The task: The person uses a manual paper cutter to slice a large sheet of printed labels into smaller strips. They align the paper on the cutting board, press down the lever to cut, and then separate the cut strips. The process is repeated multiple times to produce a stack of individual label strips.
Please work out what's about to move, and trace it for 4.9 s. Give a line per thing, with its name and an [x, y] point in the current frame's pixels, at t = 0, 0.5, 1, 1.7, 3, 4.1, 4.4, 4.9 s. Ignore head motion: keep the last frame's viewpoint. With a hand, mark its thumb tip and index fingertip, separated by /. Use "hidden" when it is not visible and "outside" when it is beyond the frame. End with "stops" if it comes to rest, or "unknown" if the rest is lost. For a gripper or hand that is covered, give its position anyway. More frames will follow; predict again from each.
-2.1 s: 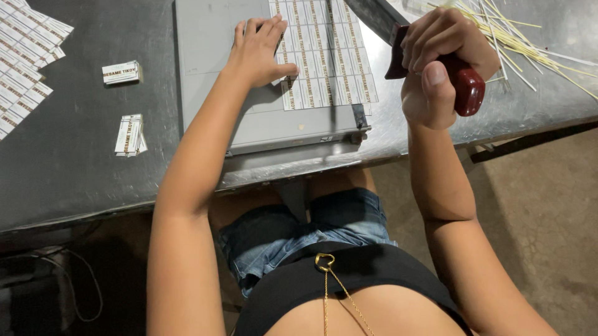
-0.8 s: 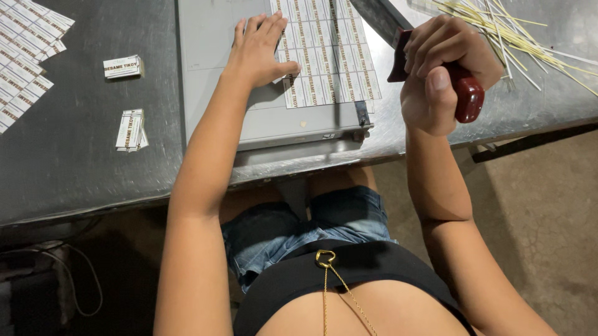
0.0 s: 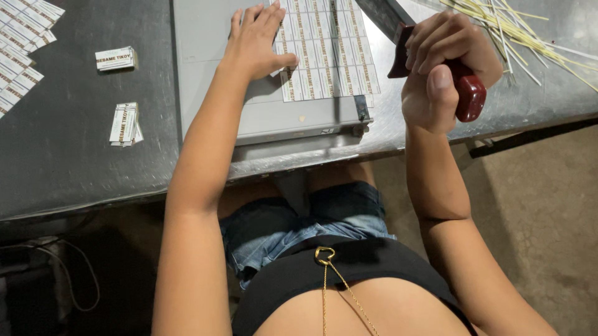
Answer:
paper cutter blade arm with red handle: [435, 65] [432, 67] [431, 67] [383, 139] [383, 139] [449, 50] outside [462, 30]
sheet of printed labels: [326, 47] [327, 53] [328, 55] hidden [313, 47] [321, 35] [333, 47] [337, 39]
right hand: [439, 74]/[427, 68] [438, 76]/[424, 67] [436, 76]/[422, 67] [396, 147]/[410, 124] [351, 15]/outside [435, 80]/[466, 45] [477, 22]/outside [451, 59]/[479, 0]

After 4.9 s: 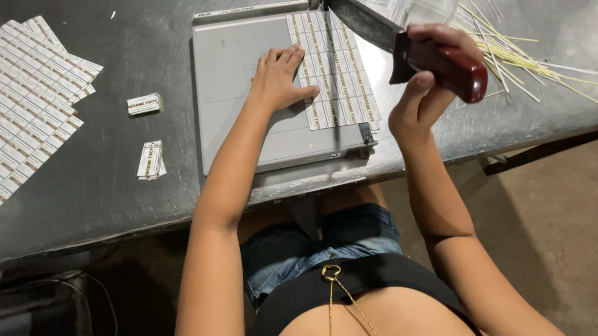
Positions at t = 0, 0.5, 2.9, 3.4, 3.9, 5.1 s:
paper cutter blade arm with red handle: [424, 58] [419, 82] [413, 91] [413, 91] [384, 153] [381, 162]
sheet of printed labels: [334, 69] [334, 70] hidden hidden hidden [324, 77]
right hand: [421, 82]/[441, 33] [415, 104]/[435, 60] [395, 111]/[419, 79] [393, 114]/[421, 79] [389, 169]/[394, 154] [339, 43]/[344, 36]

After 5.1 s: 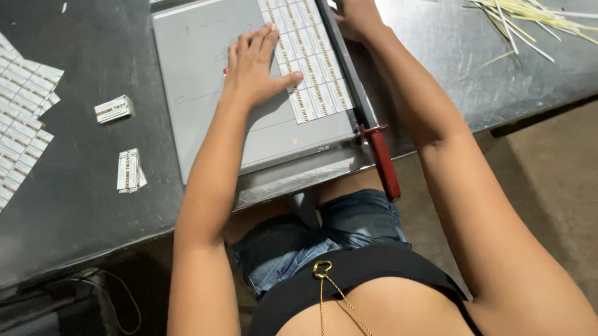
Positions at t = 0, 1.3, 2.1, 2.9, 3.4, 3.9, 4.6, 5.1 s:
paper cutter blade arm with red handle: [377, 145] outside [409, 19] [398, 62] [395, 77] [395, 71] [398, 76] [377, 137]
sheet of printed labels: [305, 56] [320, 56] [327, 48] [327, 48] [327, 49] [331, 60] [325, 59] [320, 59]
left hand: [299, 81]/[273, 30] [298, 76]/[280, 34] [303, 57]/[281, 7] [300, 53]/outside [301, 50]/[285, 4] [307, 71]/[288, 32] unknown
right hand: [320, 12]/[326, 2] [420, 29]/outside [406, 58]/[444, 7] [391, 103]/[428, 57] [389, 115]/[421, 81] [385, 109]/[424, 76] [386, 118]/[418, 87] [419, 100]/[412, 82]

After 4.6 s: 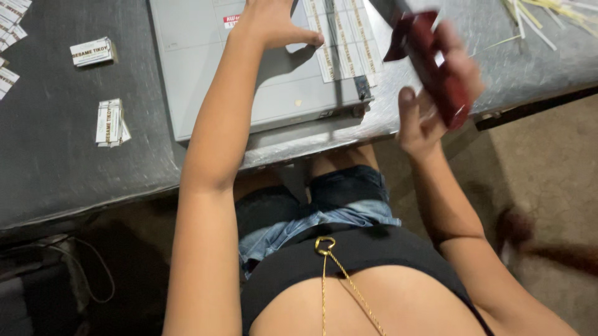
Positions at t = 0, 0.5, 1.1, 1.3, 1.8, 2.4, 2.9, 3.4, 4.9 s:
paper cutter blade arm with red handle: [425, 51] [388, 116] [388, 116] [388, 116] [388, 116] [382, 114] [393, 101] [451, 1] [431, 23]
sheet of printed labels: [336, 31] [331, 30] [333, 28] [328, 19] [327, 17] [326, 18] [328, 15] [335, 19] [345, 17]
right hand: [404, 96]/[447, 65] [430, 85]/[428, 65] [367, 23]/outside [348, 23]/outside outside [388, 128]/[389, 114] [410, 103]/[407, 83] [430, 37]/outside [404, 53]/outside

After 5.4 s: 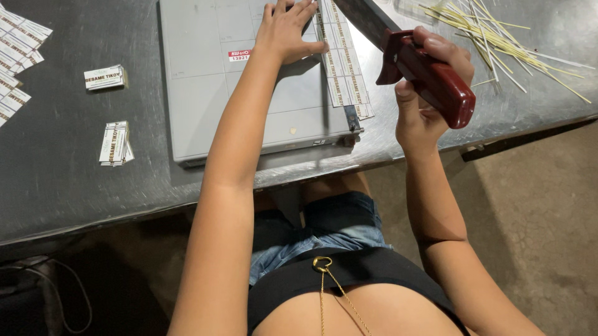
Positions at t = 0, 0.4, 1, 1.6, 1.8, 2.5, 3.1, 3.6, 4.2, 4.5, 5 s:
paper cutter blade arm with red handle: [416, 63] [412, 72] [414, 70] [413, 74] [414, 76] [376, 144] [376, 144] [376, 144] [372, 143] [381, 128] [420, 60]
sheet of printed labels: [341, 49] [341, 49] [343, 55] [345, 62] [346, 63] [336, 62] [334, 59] [335, 55] [333, 53] [337, 56] [299, 36]
right hand: [395, 87]/[434, 46] [392, 94]/[430, 55] [390, 92]/[427, 54] [389, 94]/[425, 56] [391, 98]/[429, 63] [383, 90]/[372, 63] [358, 67]/[356, 34] unknown

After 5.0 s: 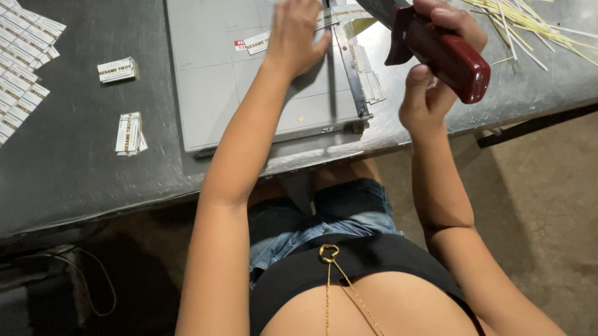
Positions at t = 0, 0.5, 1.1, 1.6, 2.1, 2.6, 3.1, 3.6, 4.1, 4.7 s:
paper cutter blade arm with red handle: [425, 43] [404, 76] [394, 109] [390, 115] [390, 113] [391, 113] [390, 113] [389, 112] [387, 115] [385, 118]
sheet of printed labels: [304, 26] [279, 34] [283, 24] stops
left hand: [329, 36]/[320, 10] [328, 35]/[321, 19] [330, 38]/[325, 22] [329, 41]/[324, 23] [328, 40]/[322, 24] [328, 40]/[323, 24] [328, 39]/[322, 24] [330, 42]/[328, 23] stops
right hand: [415, 73]/[441, 16] [392, 105]/[416, 64] [380, 121]/[395, 109] [379, 125]/[390, 115] [380, 123]/[388, 115] [383, 119]/[388, 116] [379, 121]/[387, 118] [381, 119]/[386, 116] [377, 121]/[384, 119] [378, 122]/[384, 121]

